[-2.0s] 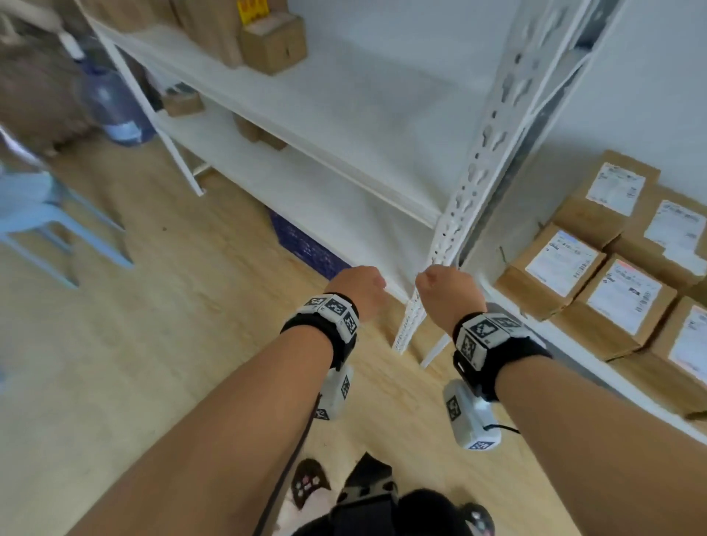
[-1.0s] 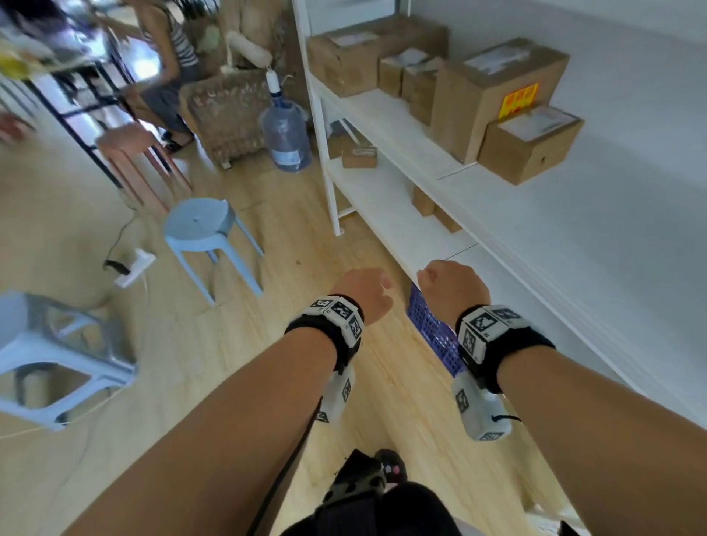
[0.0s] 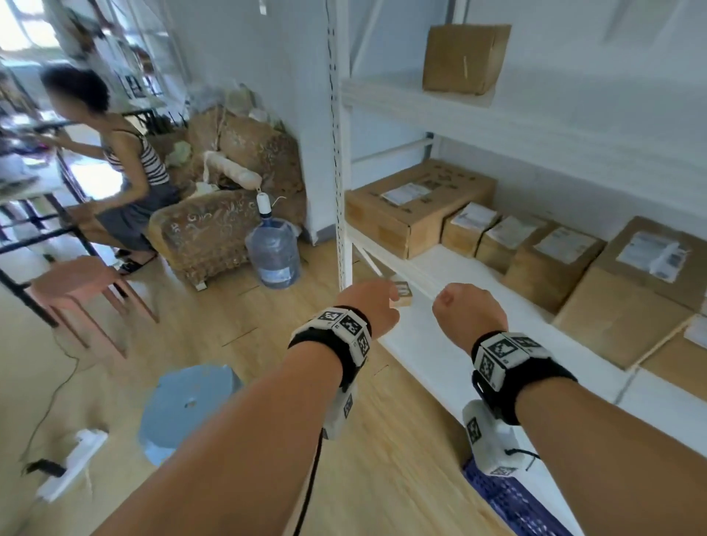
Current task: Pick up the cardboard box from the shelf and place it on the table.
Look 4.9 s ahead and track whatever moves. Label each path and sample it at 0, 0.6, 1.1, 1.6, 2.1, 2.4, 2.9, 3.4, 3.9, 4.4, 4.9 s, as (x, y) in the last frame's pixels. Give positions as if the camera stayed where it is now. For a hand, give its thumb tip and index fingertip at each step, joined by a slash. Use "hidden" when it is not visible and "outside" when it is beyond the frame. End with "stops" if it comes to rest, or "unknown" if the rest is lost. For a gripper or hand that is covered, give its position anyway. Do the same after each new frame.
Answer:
small cardboard box with red-marked label: (465, 59) (465, 59) (462, 58) (462, 55) (447, 46) (456, 49) (453, 53) (460, 52) (562, 118) outside outside
left hand: (393, 310)/(398, 299) (402, 74)/(412, 62) (433, 44)/(444, 26) (430, 97)/(449, 45) (442, 18)/(445, 8) (424, 77)/(443, 45) (411, 82)/(447, 61) (408, 85)/(451, 62) (477, 154)/(526, 128) outside outside
right hand: (447, 295)/(445, 305) (460, 67)/(451, 87) (499, 33)/(504, 33) (463, 70)/(491, 50) (453, 10)/(483, 16) (440, 55)/(457, 33) (418, 86)/(457, 71) (425, 103)/(467, 82) (500, 187)/(585, 130) outside outside

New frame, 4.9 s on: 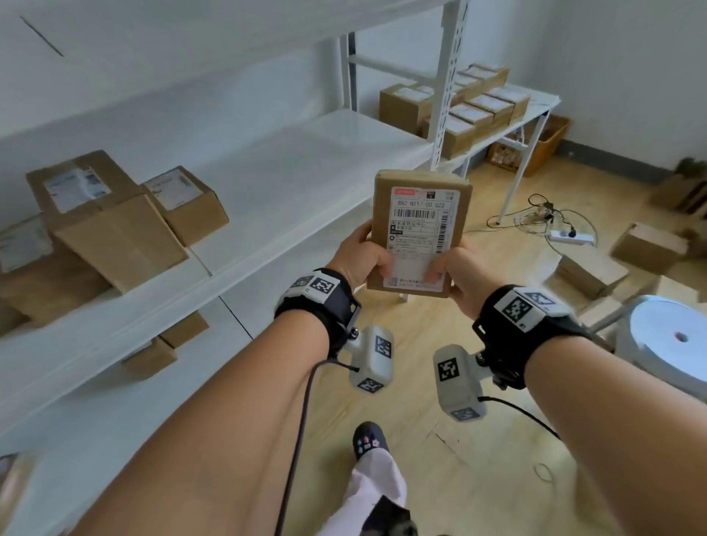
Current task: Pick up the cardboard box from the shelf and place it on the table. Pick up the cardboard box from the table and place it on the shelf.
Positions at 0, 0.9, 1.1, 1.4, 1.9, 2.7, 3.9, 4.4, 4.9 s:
small cardboard box with red-marked label: (419, 232) (467, 181) (489, 164) (541, 136) (566, 114) (535, 72) (513, 104) (510, 98) (510, 98)
left hand: (389, 274)/(399, 231) (442, 190)/(454, 168) (469, 172)/(481, 155) (528, 140)/(536, 126) (557, 115)/(563, 107) (522, 67)/(524, 65) (506, 85)/(500, 85) (495, 74)/(494, 76) (464, 74)/(463, 75)
right hand: (429, 277)/(421, 234) (472, 192)/(471, 169) (499, 173)/(496, 151) (559, 139)/(554, 122) (589, 113)/(584, 95) (556, 65)/(548, 58) (527, 86)/(527, 87) (515, 68)/(514, 71) (485, 72)/(487, 74)

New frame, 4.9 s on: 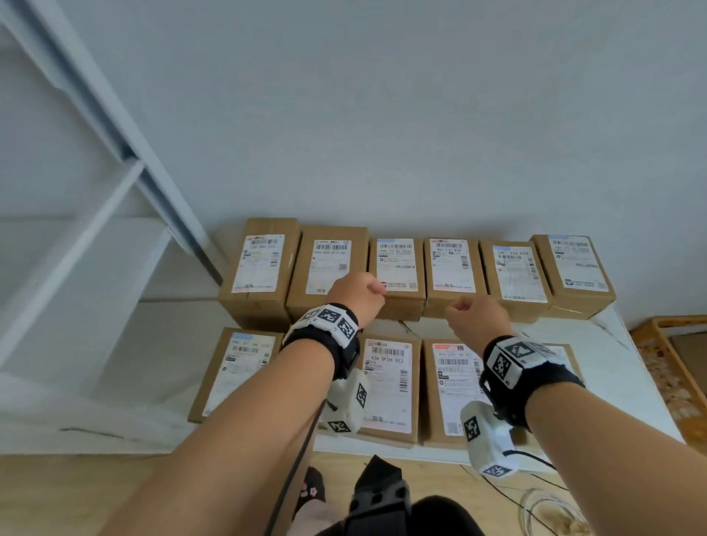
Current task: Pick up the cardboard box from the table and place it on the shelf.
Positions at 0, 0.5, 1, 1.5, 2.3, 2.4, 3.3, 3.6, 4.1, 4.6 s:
tall cardboard box with taped seam: (261, 271) (261, 271) (267, 269) (263, 268) (255, 240) (265, 246) (229, 385) (177, 471) outside outside
left hand: (378, 293)/(390, 290) (255, 256)/(260, 245) (246, 267)/(229, 261) (249, 258)/(247, 272) (227, 215)/(247, 236) (230, 209)/(253, 233) (155, 333)/(199, 375) (70, 445)/(152, 444) outside outside
right hand: (453, 311)/(448, 320) (336, 277)/(331, 284) (282, 281)/(287, 281) (281, 283)/(284, 275) (269, 213)/(274, 236) (275, 211)/(281, 237) (283, 342)/(258, 353) (212, 430)/(220, 415) (23, 511)/(84, 496) outside

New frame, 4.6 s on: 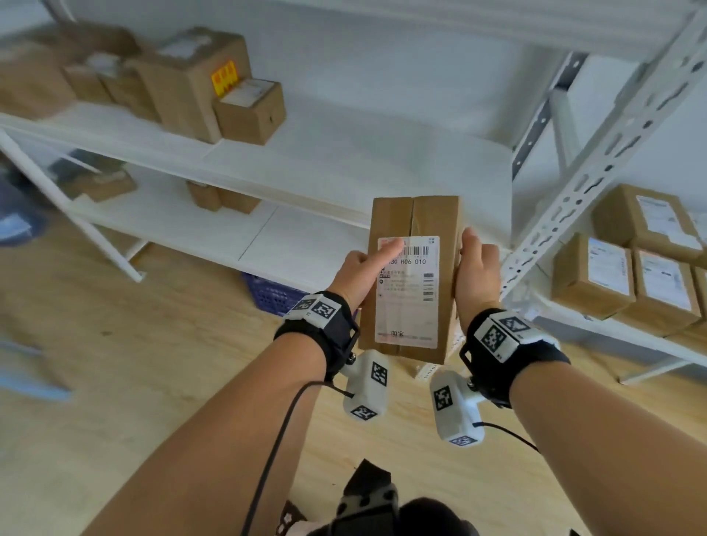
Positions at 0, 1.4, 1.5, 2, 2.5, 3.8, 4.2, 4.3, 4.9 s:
tall cardboard box with taped seam: (412, 279) outside outside outside outside outside outside stops
left hand: (411, 237)/(392, 267) outside outside outside outside outside outside outside outside
right hand: (475, 232)/(467, 245) outside outside outside outside outside outside outside outside

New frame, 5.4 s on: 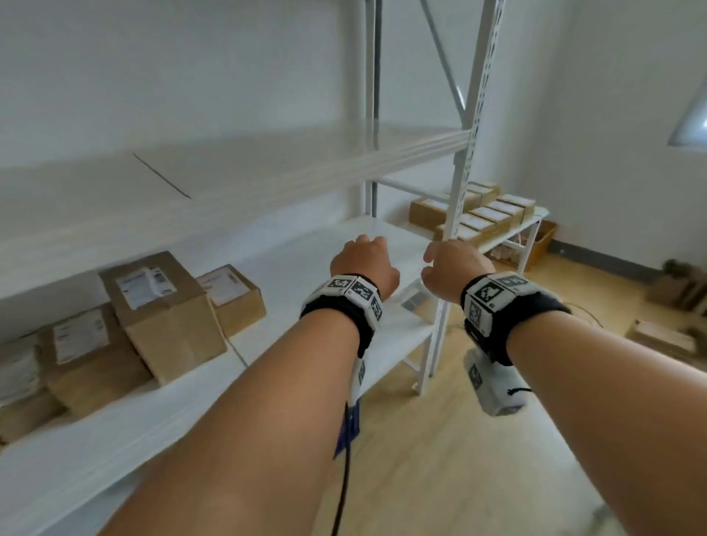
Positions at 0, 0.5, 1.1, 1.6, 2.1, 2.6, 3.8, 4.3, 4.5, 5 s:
wide cardboard box with extra white sticker: (431, 213) (431, 213) (431, 213) (431, 213) (431, 213) (431, 213) (428, 211) (434, 195) (439, 193) (470, 192)
left hand: (388, 265)/(382, 251) (468, 315)/(462, 306) (491, 257)/(488, 252) (499, 224)/(494, 219) (487, 208)/(480, 207) (449, 197)/(438, 192) (423, 202)/(419, 214) (423, 177)/(418, 195) (434, 173)/(421, 195) (467, 169)/(452, 189)
right hand: (428, 265)/(425, 258) (491, 319)/(487, 315) (509, 255)/(509, 257) (523, 222)/(516, 223) (506, 205)/(502, 209) (464, 195)/(459, 195) (439, 200)/(443, 201) (442, 175)/(446, 184) (451, 171)/(448, 185) (481, 171)/(474, 186)

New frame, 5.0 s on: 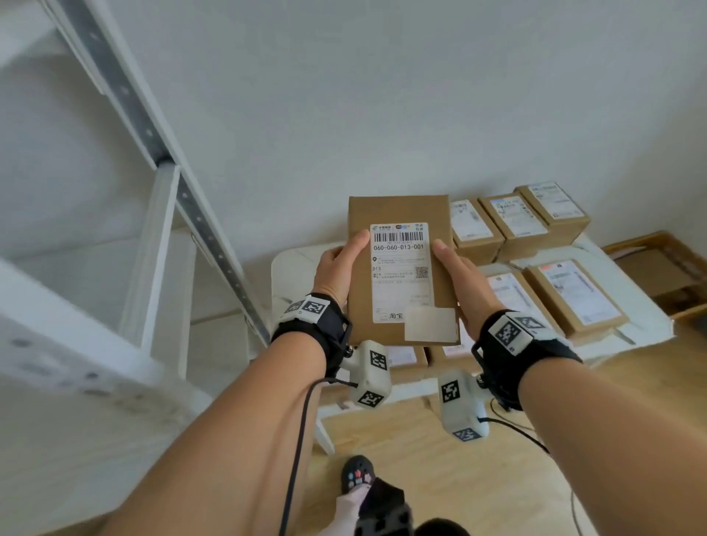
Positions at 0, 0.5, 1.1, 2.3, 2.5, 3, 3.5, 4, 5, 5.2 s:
wide cardboard box with extra white sticker: (402, 271) (357, 424) outside hidden hidden hidden hidden hidden hidden hidden
left hand: (369, 227)/(365, 246) (304, 391)/(318, 381) outside unknown
right hand: (427, 241)/(424, 258) (384, 410)/(386, 390) outside unknown

